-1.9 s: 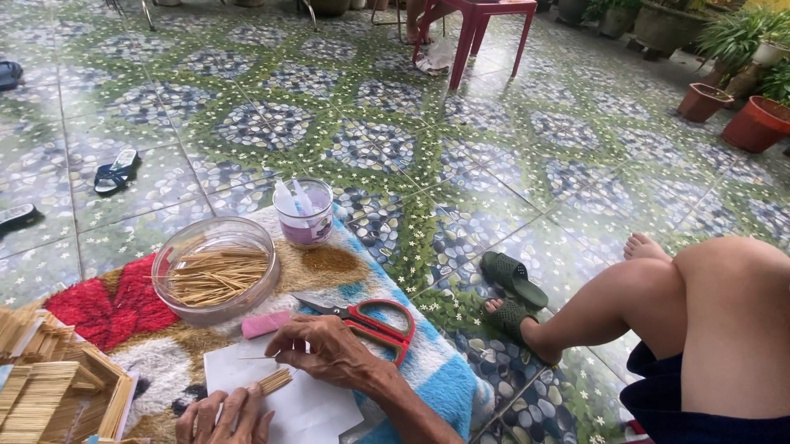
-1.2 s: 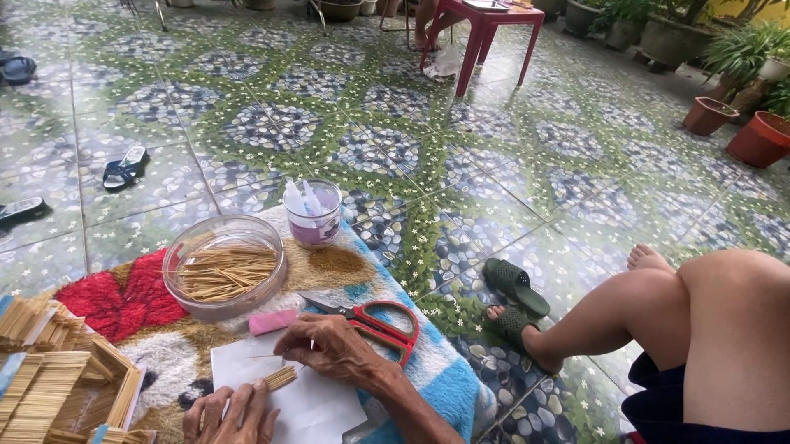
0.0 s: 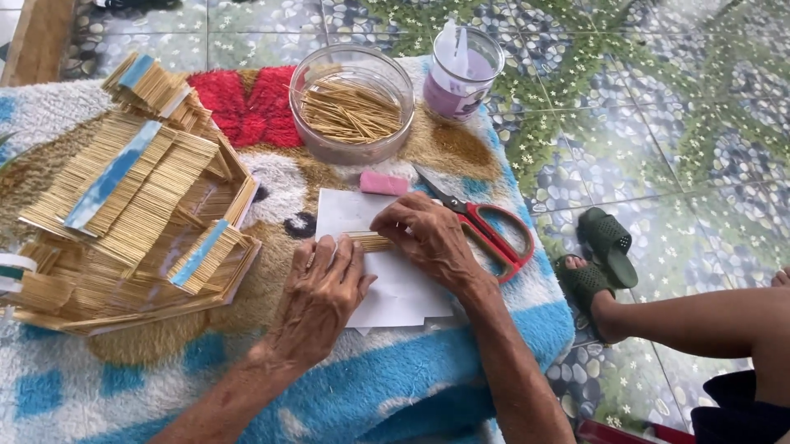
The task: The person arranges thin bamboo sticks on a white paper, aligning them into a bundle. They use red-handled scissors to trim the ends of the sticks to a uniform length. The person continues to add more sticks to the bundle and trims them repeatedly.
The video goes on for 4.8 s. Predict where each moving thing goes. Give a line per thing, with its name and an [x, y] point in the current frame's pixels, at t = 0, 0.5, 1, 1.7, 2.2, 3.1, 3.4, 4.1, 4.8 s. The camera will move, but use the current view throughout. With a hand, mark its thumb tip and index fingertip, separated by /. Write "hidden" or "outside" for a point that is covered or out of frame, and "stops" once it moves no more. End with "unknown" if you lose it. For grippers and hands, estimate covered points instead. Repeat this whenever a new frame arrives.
left hand: [375, 272]/[357, 244] [379, 273]/[360, 242] [378, 272]/[359, 243] [373, 272]/[357, 242] [373, 271]/[357, 243] [375, 276]/[358, 247] [375, 278]/[355, 250] [360, 257]/[358, 241] [360, 260]/[356, 245]
right hand: [378, 227]/[376, 225] [377, 225]/[375, 228] [379, 224]/[376, 229] [375, 227]/[371, 231] [377, 229]/[374, 224] [366, 241]/[373, 239] [366, 243]/[372, 239] [387, 277]/[361, 232] [382, 274]/[364, 233]

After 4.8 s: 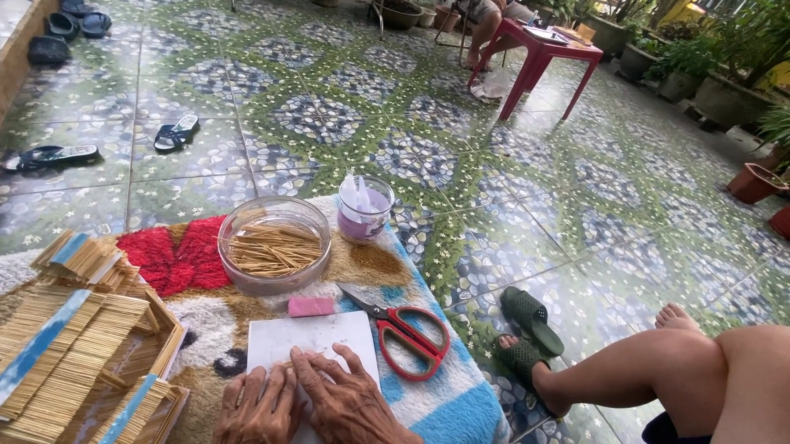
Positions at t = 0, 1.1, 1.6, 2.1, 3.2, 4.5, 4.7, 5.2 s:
left hand: [295, 386]/[290, 371] [263, 388]/[263, 351] [293, 394]/[288, 362] [292, 395]/[289, 362] [295, 402]/[287, 371] stops
right hand: [318, 395]/[296, 358] [325, 391]/[297, 353] [325, 390]/[304, 344] [323, 387]/[303, 343] [303, 234]/[298, 233] [276, 219]/[275, 225] [279, 212]/[275, 223] [265, 222]/[263, 225]

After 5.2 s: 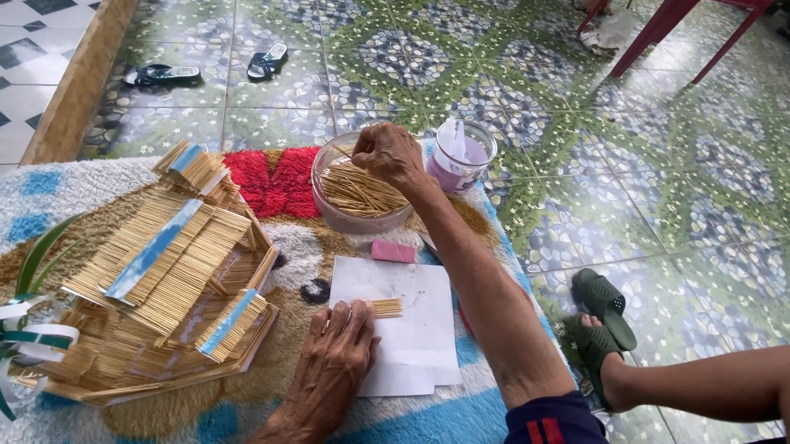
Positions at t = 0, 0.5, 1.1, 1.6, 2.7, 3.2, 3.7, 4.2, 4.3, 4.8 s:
thin bamboo stick: [346, 153] [353, 158] [381, 290] [385, 295] hidden hidden hidden hidden hidden hidden
right hand: [360, 157]/[357, 159] [366, 154]/[363, 157] [398, 287]/[398, 287] [398, 285]/[391, 292] [403, 287]/[393, 290] [395, 310]/[398, 298] stops

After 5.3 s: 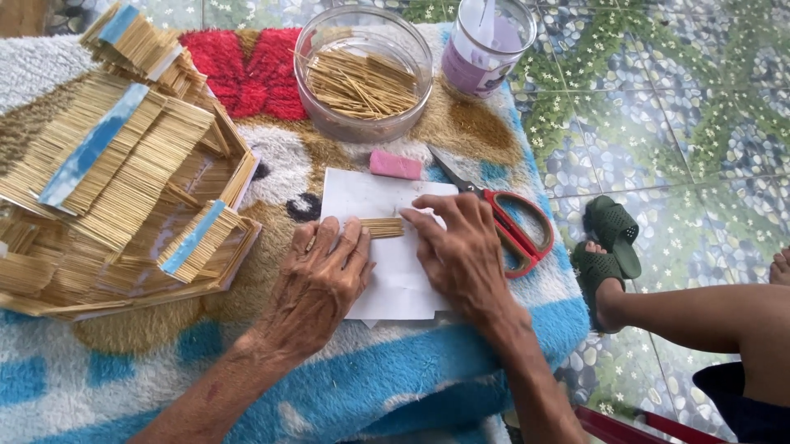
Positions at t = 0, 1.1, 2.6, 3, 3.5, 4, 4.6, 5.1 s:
red-handled scissors: [496, 210] [497, 293] [482, 253] [492, 254] stops
flat bundle of bamboo sticks: [375, 228] [369, 233] [361, 238] [368, 235] stops
left hand: [372, 258]/[366, 232] [361, 258]/[360, 232] [354, 257]/[354, 243] [365, 264]/[359, 242] [370, 262]/[361, 239] [369, 265]/[364, 235] [351, 275]/[368, 232] [358, 259]/[358, 241]
right hand: [427, 235]/[404, 218] [495, 296]/[498, 290] [488, 275]/[508, 250] [461, 232]/[433, 210] [408, 255]/[381, 230] [407, 265]/[371, 233] [391, 265]/[373, 227] [390, 266]/[378, 227]

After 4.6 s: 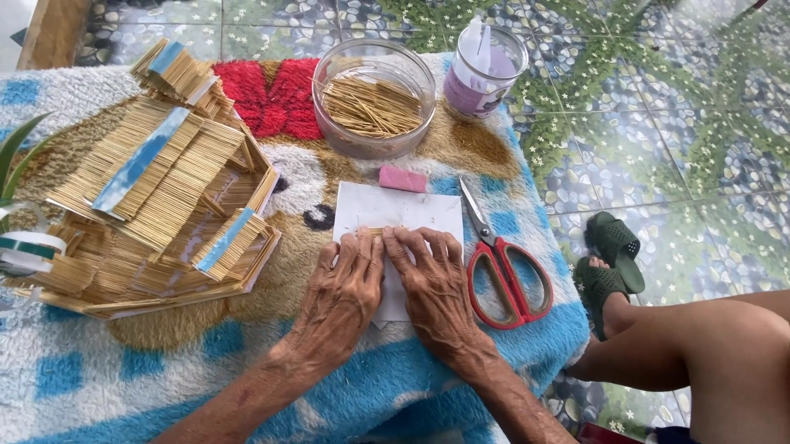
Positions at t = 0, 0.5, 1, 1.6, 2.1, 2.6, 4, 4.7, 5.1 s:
left hand: [366, 275]/[381, 234] [373, 260]/[373, 242] [379, 264]/[370, 230] [379, 261]/[372, 231] [376, 270]/[372, 233] [382, 271]/[379, 236] [380, 272]/[383, 244] [375, 271]/[388, 248] [375, 271]/[383, 251]
right hand: [403, 264]/[387, 230] [402, 265]/[391, 229] [414, 271]/[390, 229] [405, 267]/[386, 230] [412, 261]/[381, 235] [396, 267]/[383, 231] [415, 260]/[397, 249] stops

